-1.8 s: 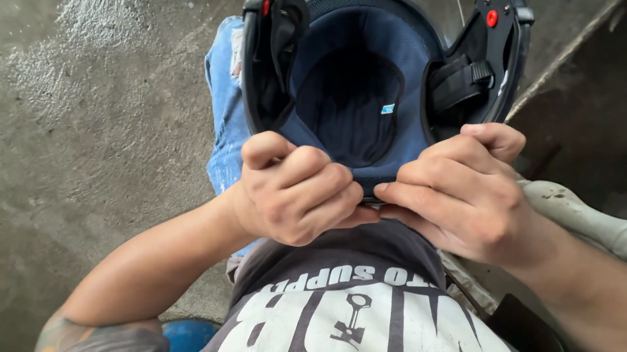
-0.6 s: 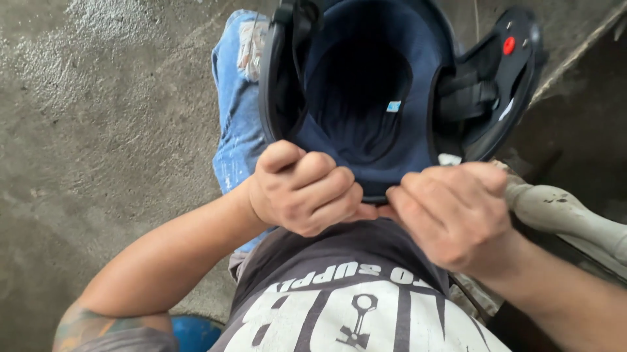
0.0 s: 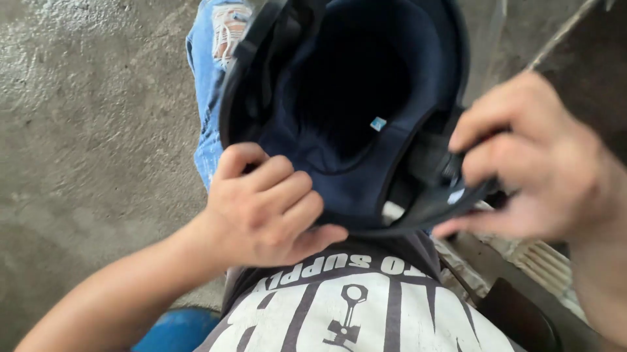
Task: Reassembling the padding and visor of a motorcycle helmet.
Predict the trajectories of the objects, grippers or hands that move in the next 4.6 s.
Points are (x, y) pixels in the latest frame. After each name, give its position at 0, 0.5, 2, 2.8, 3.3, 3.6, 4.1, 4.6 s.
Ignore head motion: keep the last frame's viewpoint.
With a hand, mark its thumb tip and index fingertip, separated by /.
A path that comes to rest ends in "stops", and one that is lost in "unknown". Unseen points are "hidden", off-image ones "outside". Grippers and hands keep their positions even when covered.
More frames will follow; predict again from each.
black motorcycle helmet: (353, 108) (342, 116) (323, 92) (327, 134) (343, 141) (351, 119) (347, 107) (392, 168)
clear helmet visor: (495, 54) (503, 63) (446, 85) (459, 134) (501, 151) (497, 134) (494, 20) (450, 49)
left hand: (339, 230)/(304, 210) (301, 239)/(324, 193) (375, 231)/(377, 173) (236, 302)/(261, 250) (414, 293)/(420, 224) (372, 339)/(350, 309) (327, 66)/outside (386, 174)/(356, 65)
right hand: (437, 228)/(469, 174) (380, 259)/(413, 206) (527, 31)/outside (447, 219)/(488, 56) (502, 219)/(510, 19) (491, 211)/(520, 21) (512, 107)/outside (473, 165)/outside

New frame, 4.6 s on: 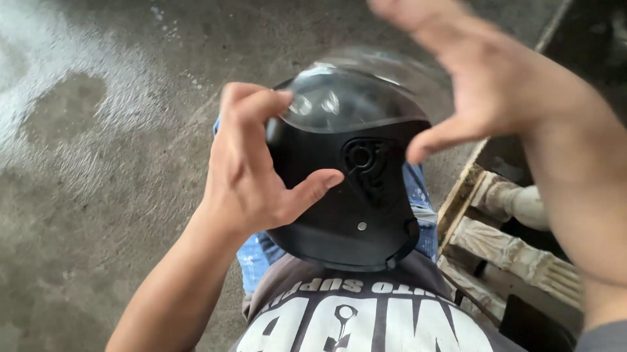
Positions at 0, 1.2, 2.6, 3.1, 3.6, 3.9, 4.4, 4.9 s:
black motorcycle helmet: (338, 171) (375, 187) (371, 175) (377, 170) (376, 166) (374, 165) (367, 164) (355, 176)
clear helmet visor: (362, 88) (402, 95) (402, 100) (407, 95) (402, 96) (401, 96) (409, 106) (393, 89)
bunch of keys: hidden hidden (428, 233) (450, 214) (432, 185) (433, 186) hidden hidden
left hand: (338, 177)/(295, 111) (348, 177)/(389, 152) (340, 181)/(380, 168) (347, 177)/(391, 155) (354, 178)/(390, 154) (356, 182)/(393, 158) (371, 198)/(380, 191) (368, 200)/(374, 181)
right hand: (415, 163)/(382, 32) (439, 303)/(439, 299) (440, 261)/(449, 229) (469, 241)/(465, 228) (436, 188)/(422, 172) (437, 186)/(420, 173) (425, 196)/(424, 188) (406, 182)/(402, 155)

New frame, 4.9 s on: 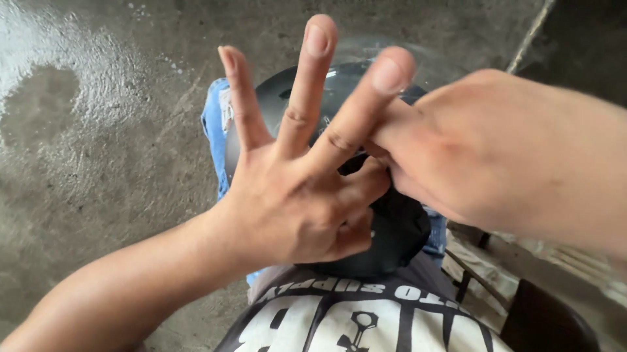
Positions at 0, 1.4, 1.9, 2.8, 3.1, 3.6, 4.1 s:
black motorcycle helmet: (338, 171) (356, 110) (350, 109) (343, 109) (341, 109) (338, 111) (330, 115)
clear helmet visor: (377, 68) (388, 57) (378, 53) (371, 54) (369, 57) (361, 58) (350, 59)
bunch of keys: hidden (420, 137) (402, 131) (400, 128) (394, 123) (396, 131) (384, 131)
left hand: (353, 198)/(360, 176) (361, 173)/(385, 129) (356, 169)/(371, 148) (348, 173)/(367, 143) (349, 175)/(360, 154) (351, 172)/(359, 148) (356, 182)/(354, 152)
right hand: (394, 179)/(389, 147) (431, 145)/(426, 126) (416, 141)/(414, 117) (408, 128)/(409, 115) (404, 125)/(405, 109) (414, 137)/(408, 123) (404, 148)/(404, 133)

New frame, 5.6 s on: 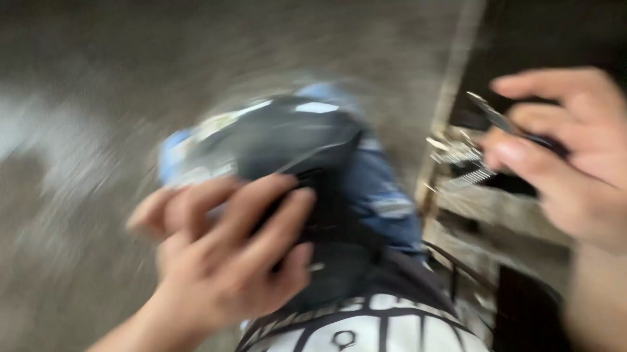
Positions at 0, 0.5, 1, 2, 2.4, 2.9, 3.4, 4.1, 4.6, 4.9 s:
black motorcycle helmet: (294, 186) (271, 181) (292, 193) (224, 191) (223, 192) (232, 191) (254, 191) (271, 188) (268, 190) (257, 199)
clear helmet visor: (269, 127) (248, 111) (305, 108) (338, 107) (305, 112) (266, 114) (299, 118) (260, 92) (268, 107) (263, 129)
bunch of keys: (485, 142) outside hidden hidden hidden hidden hidden hidden hidden hidden
left hand: (300, 236)/(301, 192) (269, 215)/(220, 167) (287, 210)/(216, 115) (236, 226)/(186, 143) (240, 238)/(228, 187) (236, 221)/(222, 190) (268, 293)/(248, 186) (323, 284)/(253, 191) (302, 277)/(255, 187) (230, 236)/(234, 218)
right hand: (507, 142)/(511, 95) outside (454, 142)/(482, 78) (371, 74)/(353, 68) (370, 78)/(349, 62) (407, 90)/(404, 72) (295, 298)/(321, 202) (314, 191)/(337, 171) (302, 195)/(306, 155) (311, 207)/(279, 166)

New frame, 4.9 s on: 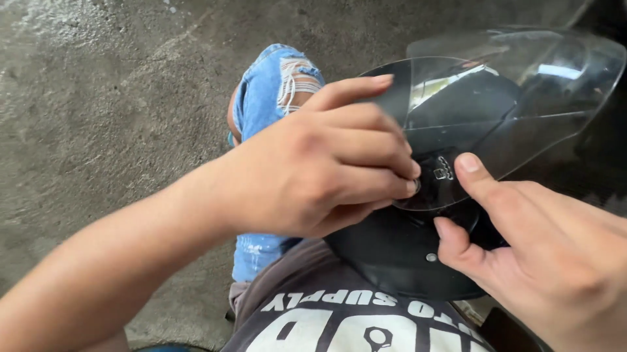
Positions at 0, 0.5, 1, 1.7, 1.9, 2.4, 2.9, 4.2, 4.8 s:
black motorcycle helmet: (416, 176) (406, 182) (402, 176) (411, 187) (411, 178) (437, 171) (446, 169) (392, 164) (468, 117)
clear helmet visor: (505, 108) (493, 111) (482, 112) (501, 104) (511, 96) (540, 101) (535, 126) (330, 76) outside
left hand: (378, 204)/(402, 188) (384, 188)/(414, 56) (386, 199)/(396, 56) (375, 198)/(427, 42) (381, 189)/(422, 45) (420, 200)/(390, 41) (501, 9)/(507, 14) (285, 116)/(292, 22) (411, 216)/(421, 153)
right hand: (448, 210)/(465, 153) (443, 227)/(450, 164) (424, 229)/(438, 172) (450, 250)/(502, 195) (425, 254)/(465, 213) (435, 263)/(452, 214) (480, 286)/(459, 220) (398, 297)/(374, 243) outside

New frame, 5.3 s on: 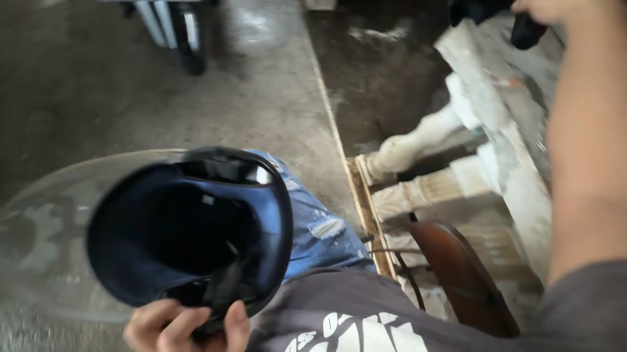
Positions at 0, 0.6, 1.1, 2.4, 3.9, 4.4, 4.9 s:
black motorcycle helmet: (191, 235) (226, 288) (224, 273) (195, 286) (197, 293) (204, 266) (184, 295)
clear helmet visor: (59, 230) hidden hidden hidden hidden (221, 186) (165, 194)
black helmet cheek pad: (350, 112) (89, 241) (112, 175) (67, 309) (71, 309) (77, 298) (100, 289)
left hand: (234, 297)/(199, 313) (115, 295)/(113, 280) (142, 288)/(116, 243) (111, 327)/(99, 319) (123, 316)/(113, 328) (120, 303)/(97, 313) (147, 295)/(89, 261)

